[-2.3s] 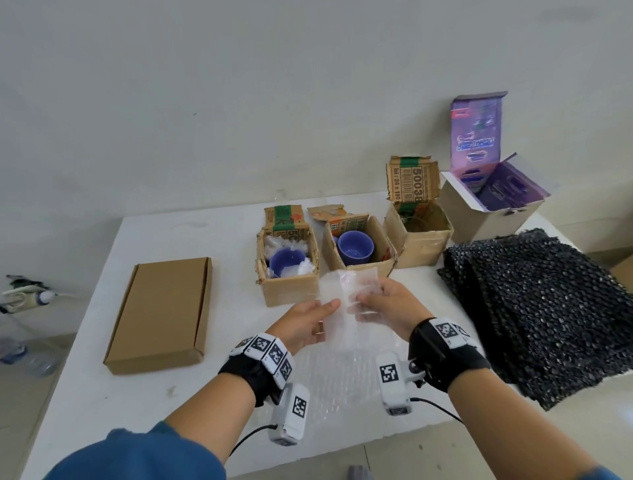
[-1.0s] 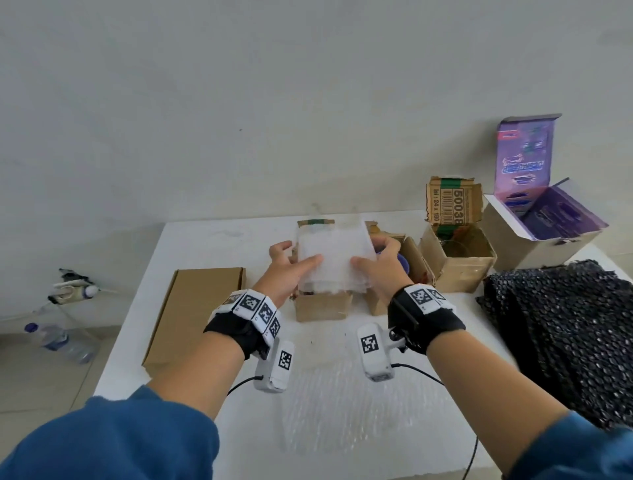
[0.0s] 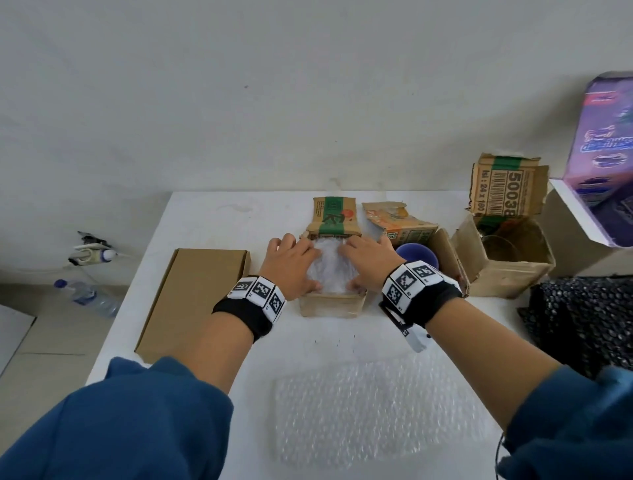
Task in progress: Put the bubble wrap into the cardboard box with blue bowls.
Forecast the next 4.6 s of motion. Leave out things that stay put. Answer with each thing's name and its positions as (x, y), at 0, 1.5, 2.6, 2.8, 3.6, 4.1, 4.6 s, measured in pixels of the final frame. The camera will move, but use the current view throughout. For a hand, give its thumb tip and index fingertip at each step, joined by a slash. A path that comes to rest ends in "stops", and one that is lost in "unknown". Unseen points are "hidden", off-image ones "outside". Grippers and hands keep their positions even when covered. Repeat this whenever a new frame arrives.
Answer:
large clear bubble wrap sheet: (376, 410) (330, 414) (439, 383) (443, 383) (368, 292) (325, 272) (329, 260)
left hand: (324, 283)/(320, 250) (302, 392)/(288, 388) (420, 373)/(387, 341) (430, 375)/(416, 361) (343, 285)/(337, 260) (325, 252)/(328, 248) (324, 265)/(315, 225)
right hand: (347, 280)/(339, 250) (351, 374)/(382, 368) (474, 377)/(511, 368) (472, 389)/(521, 374) (400, 295)/(424, 297) (338, 273)/(316, 256) (339, 267)/(344, 235)

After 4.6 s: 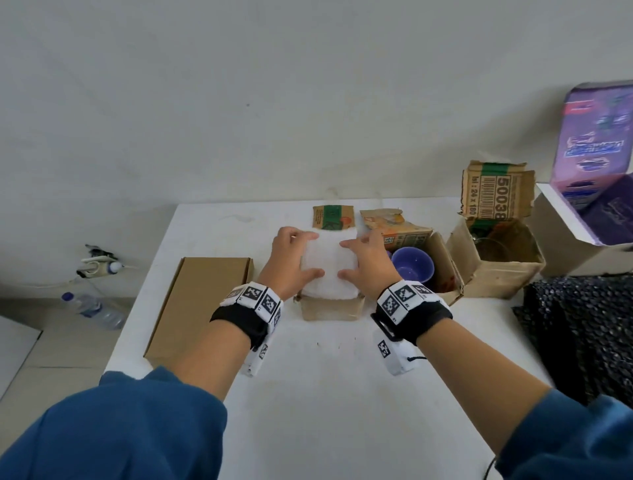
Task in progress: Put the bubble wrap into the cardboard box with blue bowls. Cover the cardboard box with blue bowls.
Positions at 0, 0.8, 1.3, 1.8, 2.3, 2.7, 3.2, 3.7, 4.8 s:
small cardboard box with green-striped lid: (331, 299) (331, 299) (331, 299) (329, 289) (334, 293) (334, 292) (332, 290) (332, 286) (332, 282)
left hand: (324, 269)/(314, 231) (325, 285)/(319, 252) (308, 269)/(308, 241) (304, 273)/(307, 244) (306, 278)/(309, 250) (304, 278)/(311, 251) (309, 226)/(305, 236) (302, 220)/(306, 221) (304, 285)/(292, 265)
right hand: (339, 271)/(342, 240) (343, 288)/(348, 264) (333, 291)/(320, 249) (312, 287)/(311, 256) (342, 289)/(313, 258) (352, 287)/(325, 255) (347, 274)/(354, 249) (359, 245)/(360, 246) (350, 290)/(360, 276)

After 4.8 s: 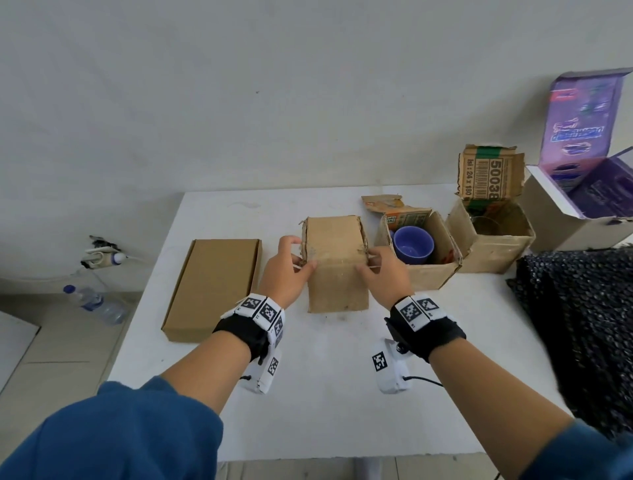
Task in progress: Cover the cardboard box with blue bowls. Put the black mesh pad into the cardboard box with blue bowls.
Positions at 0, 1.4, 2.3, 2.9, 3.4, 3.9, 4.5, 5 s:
small cardboard box with green-striped lid: (336, 263) (330, 219) (326, 219) (327, 221) (309, 250) (308, 254) (295, 257) (295, 257)
left hand: (315, 258)/(302, 241) (328, 207)/(306, 187) (327, 202)/(307, 186) (328, 218)/(304, 188) (290, 271)/(285, 248) (310, 262)/(303, 247) (583, 269)/(577, 267) (619, 301)/(601, 303)
right hand: (358, 262)/(367, 250) (332, 235)/(335, 246) (323, 226)/(349, 193) (335, 234)/(353, 194) (323, 273)/(323, 243) (353, 260)/(353, 242) (628, 277)/outside outside

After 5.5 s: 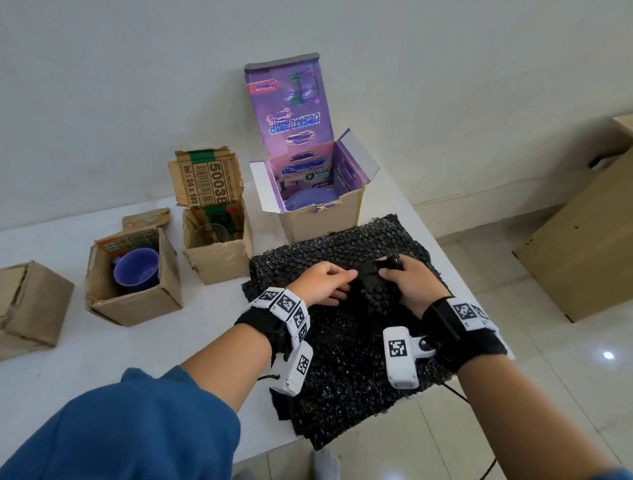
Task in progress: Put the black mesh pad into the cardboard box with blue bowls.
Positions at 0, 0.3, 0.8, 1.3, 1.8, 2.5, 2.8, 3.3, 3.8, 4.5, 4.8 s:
black mesh pad: (374, 285) (356, 279) (268, 238) (127, 240) (113, 269) (130, 290) (131, 288) (144, 285) stops
black mesh pad: hidden hidden hidden hidden hidden hidden hidden hidden (318, 297) (382, 266) (389, 274)
left hand: (356, 269)/(351, 277) (354, 265)/(356, 263) (265, 223)/(266, 215) (117, 233)/(99, 219) (93, 267)/(92, 249) (117, 298)/(124, 274) (117, 298)/(124, 274) (233, 282)/(237, 277) (297, 296)/(285, 295) (356, 258)/(346, 261) (385, 262)/(373, 268)
right hand: (379, 275)/(373, 267) (367, 262)/(375, 248) (277, 241)/(285, 222) (136, 242)/(143, 211) (115, 260)/(119, 242) (152, 280)/(156, 288) (150, 277)/(144, 285) (297, 258)/(295, 262) (330, 281)/(346, 301) (386, 259)/(386, 254) (393, 261)/(394, 260)

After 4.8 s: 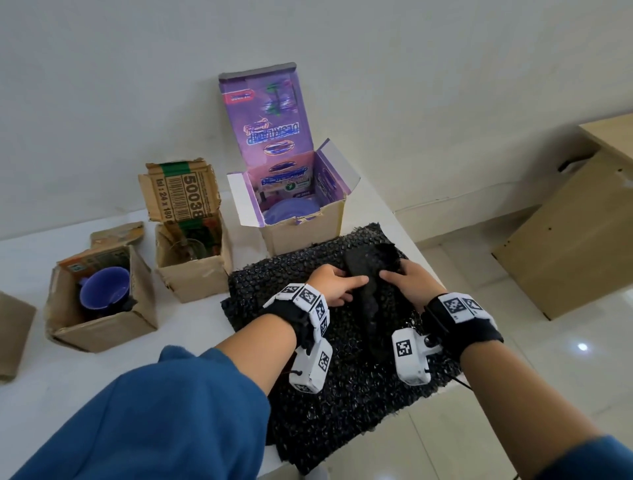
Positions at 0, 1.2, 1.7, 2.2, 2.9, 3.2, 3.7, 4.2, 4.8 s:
black mesh pad: (373, 287) (149, 256) (54, 270) (27, 279) (83, 316) (85, 319) (99, 313) (102, 313) (89, 312)
left hand: (368, 275)/(356, 281) (136, 268)/(123, 216) (33, 267)/(21, 260) (46, 273)/(33, 260) (78, 341)/(94, 301) (80, 326)/(95, 302) (86, 333)/(97, 308) (88, 325)/(93, 317) (224, 299)/(222, 297)
right hand: (377, 273)/(377, 272) (158, 262)/(158, 190) (64, 255)/(77, 247) (42, 248)/(30, 262) (127, 299)/(131, 269) (128, 299)/(132, 268) (127, 300)/(134, 268) (125, 303)/(132, 272) (266, 275)/(266, 280)

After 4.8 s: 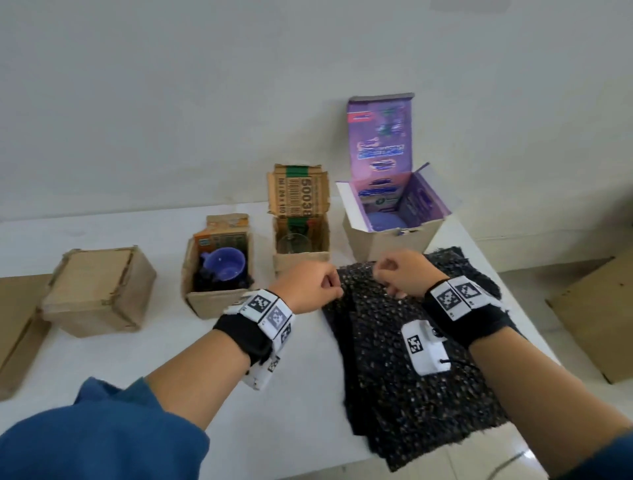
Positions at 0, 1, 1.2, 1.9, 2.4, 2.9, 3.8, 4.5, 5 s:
black mesh pad: hidden (479, 312) (480, 315) (410, 255) (215, 247) (207, 257) (217, 259) (232, 265) (215, 264)
left hand: (343, 289)/(338, 288) (448, 278)/(450, 290) (460, 300)/(431, 294) (380, 235)/(379, 230) (206, 252)/(196, 236) (207, 268)/(195, 278) (221, 271)/(227, 243) (244, 283)/(245, 253) (312, 264)/(312, 255)
right hand: (376, 275)/(378, 279) (462, 308)/(461, 299) (475, 309)/(479, 299) (415, 254)/(412, 236) (240, 247)/(249, 223) (231, 240)/(233, 223) (233, 266)/(236, 241) (248, 265)/(254, 251) (351, 270)/(351, 273)

